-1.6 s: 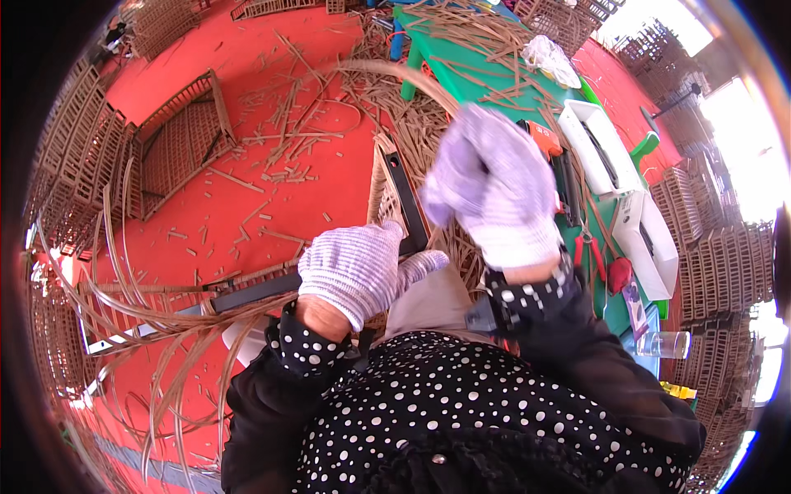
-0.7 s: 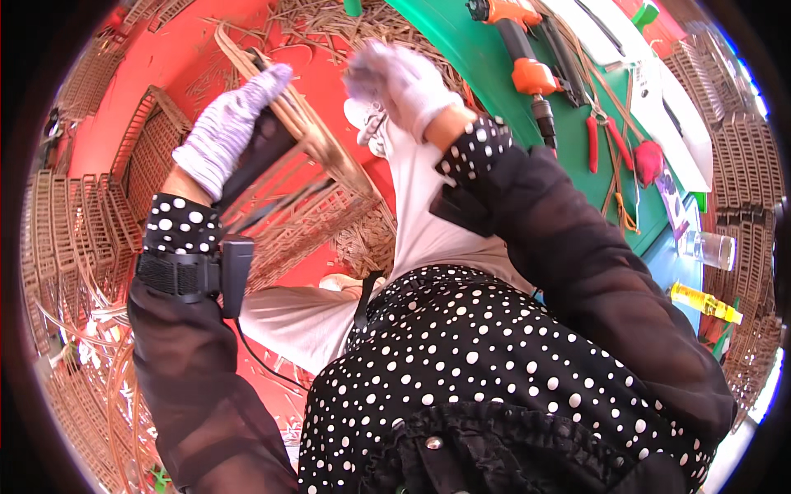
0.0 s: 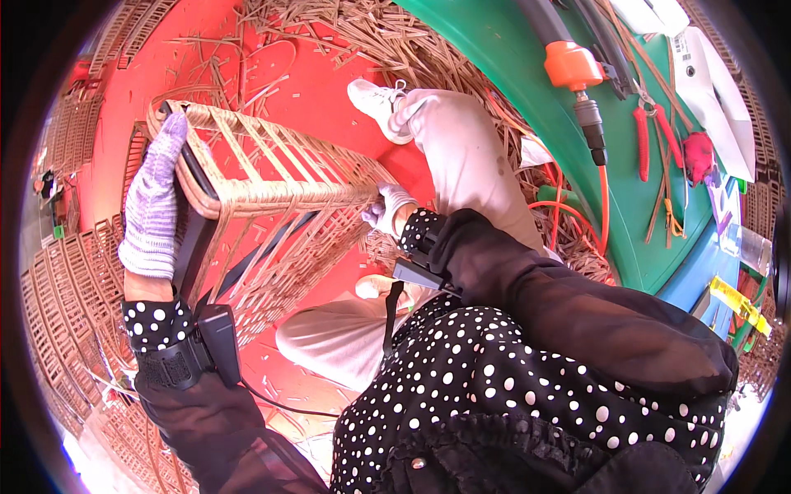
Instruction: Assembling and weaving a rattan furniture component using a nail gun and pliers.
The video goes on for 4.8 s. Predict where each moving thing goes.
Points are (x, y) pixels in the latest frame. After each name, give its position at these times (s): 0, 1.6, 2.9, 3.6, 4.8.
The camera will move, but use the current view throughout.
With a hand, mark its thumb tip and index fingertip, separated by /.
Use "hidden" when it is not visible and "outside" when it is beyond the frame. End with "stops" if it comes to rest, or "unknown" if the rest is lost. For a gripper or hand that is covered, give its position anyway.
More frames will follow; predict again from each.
woven rattan piece with black metal frame: (266, 216) (312, 293) (311, 234) (386, 336) (375, 380)
orange pneumatic nail gun: (554, 31) (554, 31) (554, 31) (554, 31) outside
long bunch of rattan strips: hidden (216, 193) hidden (172, 163) (278, 215)
left hand: (168, 124)/(186, 128) (258, 202)/(281, 226) (432, 320)/(395, 261) (408, 273)/(406, 262) (374, 283)/(385, 265)
right hand: (379, 185)/(373, 191) (360, 206)/(350, 189) unknown

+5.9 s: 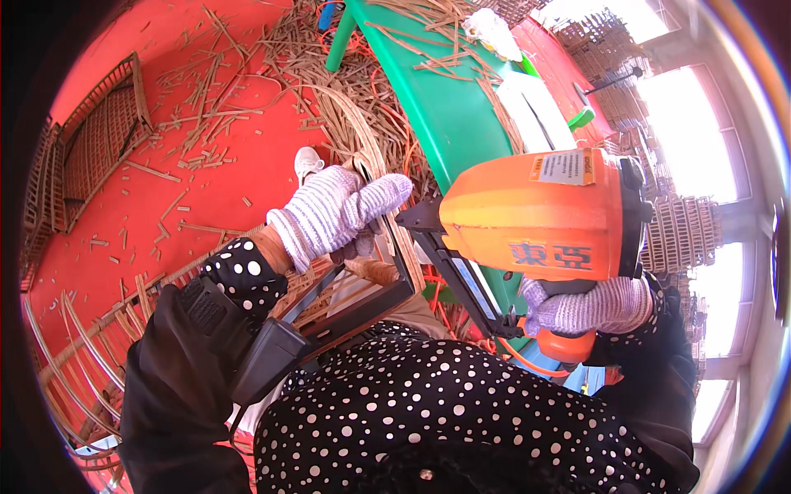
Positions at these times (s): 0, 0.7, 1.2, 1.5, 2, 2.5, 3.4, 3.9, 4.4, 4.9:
woven rattan piece with black metal frame: (352, 296) (360, 289) (348, 288) (353, 298) (388, 284) (259, 288) (275, 279) (274, 277) (349, 304) (364, 288)
orange pneumatic nail gun: (544, 241) (534, 232) (524, 171) (485, 121) stops
red-handled cutting pliers: hidden hidden hidden (541, 222) (538, 215) (546, 179) (450, 167) (449, 244) (514, 150) (369, 216)
long bunch of rattan strips: (368, 154) (372, 143) (364, 149) (348, 165) (417, 63) (450, 327) (491, 314) (507, 348) hidden hidden
left hand: (409, 181)/(374, 230) (409, 174)/(370, 229) (398, 198)/(327, 198) (383, 201)/(361, 156) (387, 210)/(410, 186) (386, 277)/(409, 262) (414, 268)/(420, 238) (415, 269)/(413, 254) (360, 239)/(352, 237) (349, 228)/(347, 205)
right hand: (544, 298)/(532, 295) (535, 296)/(519, 269) (494, 175)/(496, 164) (466, 127)/(476, 126) (512, 230)/(540, 219) (490, 194)/(499, 160) (422, 189)/(419, 147) (454, 305)/(436, 272) (457, 194)/(458, 158) (393, 263)/(360, 186)

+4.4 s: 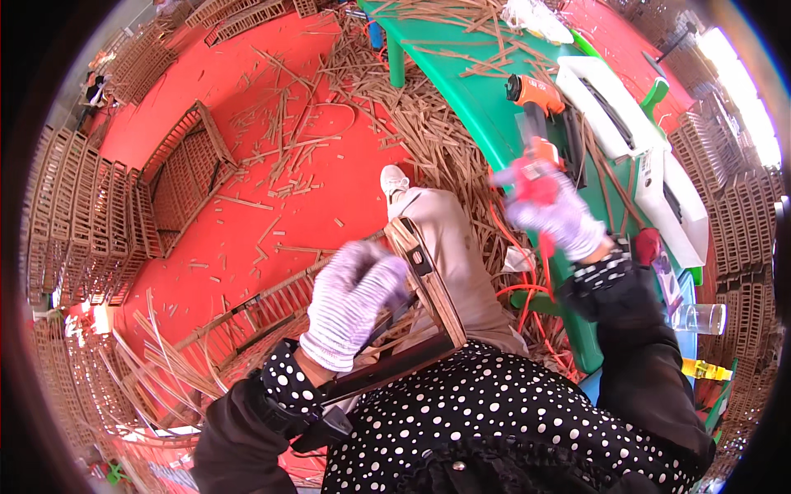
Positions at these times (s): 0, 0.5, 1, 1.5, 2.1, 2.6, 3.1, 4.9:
woven rattan piece with black metal frame: (395, 333) (405, 322) (378, 308) (339, 303) (361, 267) (303, 299) (305, 320) (372, 308)
red-handled cutting pliers: (536, 173) (436, 234) (426, 202) (394, 179) (600, 203) (616, 213) (611, 242) (611, 257)
short bunch of rattan strips: hidden hidden hidden hidden hidden (587, 163) (539, 151) (347, 213)
left hand: (404, 276)/(402, 271) (395, 265)/(394, 242) (351, 261)/(362, 256) (302, 359)/(295, 311) (337, 286)/(353, 266) (391, 272)/(399, 259) (403, 281)/(401, 263) (385, 244)/(390, 256)
right hand: (515, 213)/(515, 171) (431, 299)/(407, 221) (412, 261)/(399, 201) (395, 175)/(401, 148) (580, 206)/(613, 191) (589, 200)/(599, 190) (551, 224)/(536, 193) (525, 115)/(532, 113)

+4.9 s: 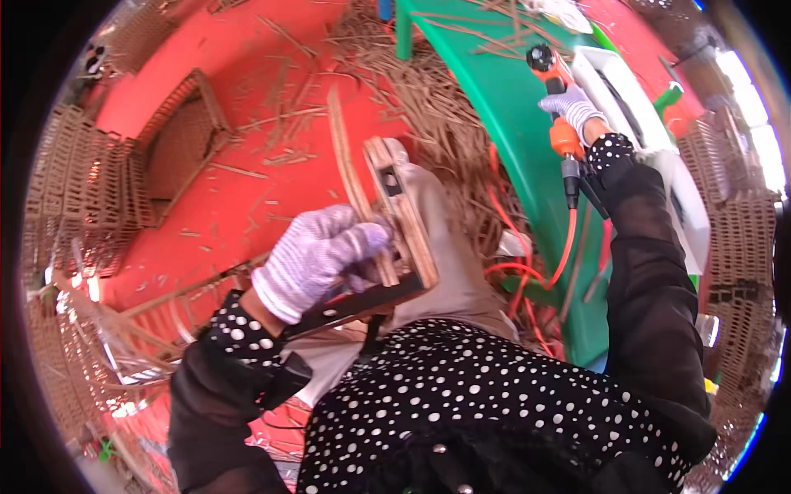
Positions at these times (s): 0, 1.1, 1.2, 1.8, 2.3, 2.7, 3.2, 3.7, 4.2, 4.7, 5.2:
woven rattan piece with black metal frame: (371, 290) (385, 293) (391, 293) (396, 295) (395, 279) (406, 272) (398, 247) (377, 241) (369, 256) (366, 266) (268, 286)
orange pneumatic nail gun: (559, 99) (553, 345) (553, 347) (543, 359) (567, 311) (613, 199) (592, 174) stops
short bunch of rattan strips: (355, 185) (405, 167) (415, 165) (429, 166) (404, 154) (403, 196) (401, 243) (384, 212) (385, 218) (434, 279) (472, 330)
left hand: (392, 223)/(396, 235) (422, 237)/(424, 220) (425, 235)/(427, 221) (425, 232)/(431, 223) (433, 224)/(422, 221) (405, 253)/(404, 229) (386, 262)/(400, 230) (376, 227)/(389, 192) (381, 247)/(395, 213) (390, 244)/(374, 210) (412, 246)/(380, 219)
right hand: (549, 108)/(556, 106) (532, 412)/(535, 369) (526, 415)/(530, 372) (541, 417)/(543, 368) (557, 383)/(549, 327) (591, 221)/(600, 193) (506, 204)/(508, 173) (419, 252)/(404, 235) (404, 287)/(396, 241) (437, 321)/(432, 303) (461, 230)/(444, 264)

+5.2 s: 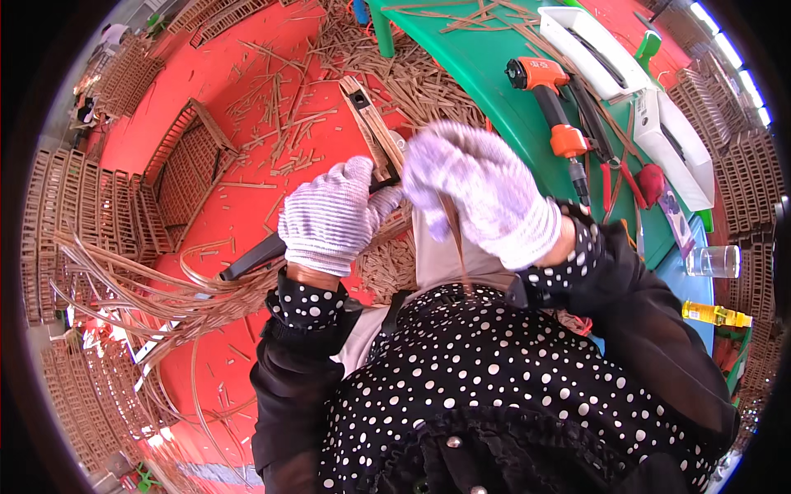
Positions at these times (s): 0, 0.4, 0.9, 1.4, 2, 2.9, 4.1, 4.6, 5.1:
woven rattan piece with black metal frame: (272, 259) (273, 264) (260, 270) (226, 319) (244, 274) (250, 265) (258, 274) (341, 216) (256, 273)
short bunch of rattan strips: (455, 235) (414, 166) (365, 136) (337, 187) (319, 225) (322, 226) (276, 152) (360, 148) (348, 160)
left hand: (397, 197)/(363, 178) (395, 200)/(377, 156) (395, 195)/(377, 171) (400, 194)/(395, 170) (387, 196)/(365, 163) (413, 220)/(396, 233) (365, 130)/(337, 144) (354, 105)/(344, 128) (357, 112)/(354, 138)
right hand: (414, 139)/(413, 180) (314, 92)/(318, 105) (367, 107)/(351, 78) (414, 179)/(406, 159) (400, 174)/(393, 153) (391, 184)/(376, 160) (392, 189)/(375, 174) (389, 205)/(362, 164) (390, 197)/(369, 169)

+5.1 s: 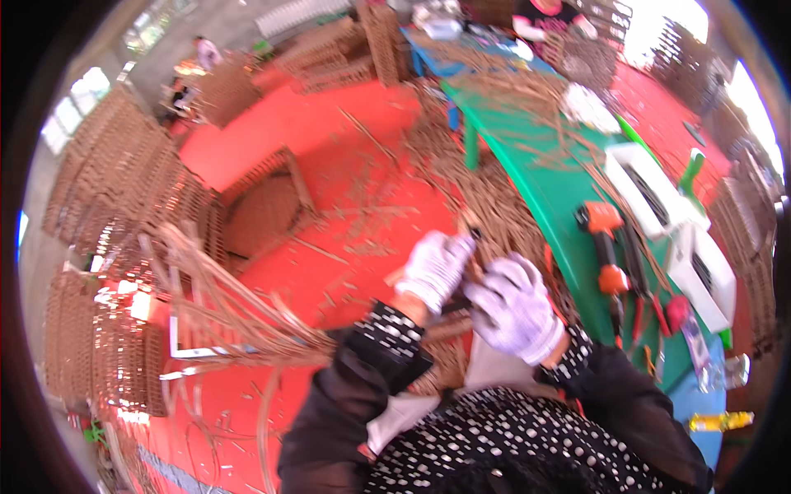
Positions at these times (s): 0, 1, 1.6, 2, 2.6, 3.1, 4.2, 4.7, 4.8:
woven rattan piece with black metal frame: (352, 340) (365, 336) (441, 325) (440, 327) (442, 321) (435, 331) (469, 252) stops
short bunch of rattan strips: (452, 276) (429, 284) (402, 268) (464, 302) (427, 304) (461, 319) (569, 241) (513, 234) (505, 238)
left hand: (465, 239)/(456, 257) (479, 319)/(480, 306) (463, 302)/(439, 303) (459, 278)/(444, 282) (478, 364)/(454, 364) (418, 309)/(415, 296) (475, 283)/(470, 263) (473, 276)/(466, 257) (472, 276)/(467, 258)
right hand: (478, 312)/(471, 289) (479, 307)/(468, 295) (476, 322)/(468, 284) (468, 324)/(470, 288) (478, 330)/(475, 292) (476, 330)/(478, 301) (542, 283)/(523, 288) (543, 273)/(540, 308) (543, 275)/(542, 310)

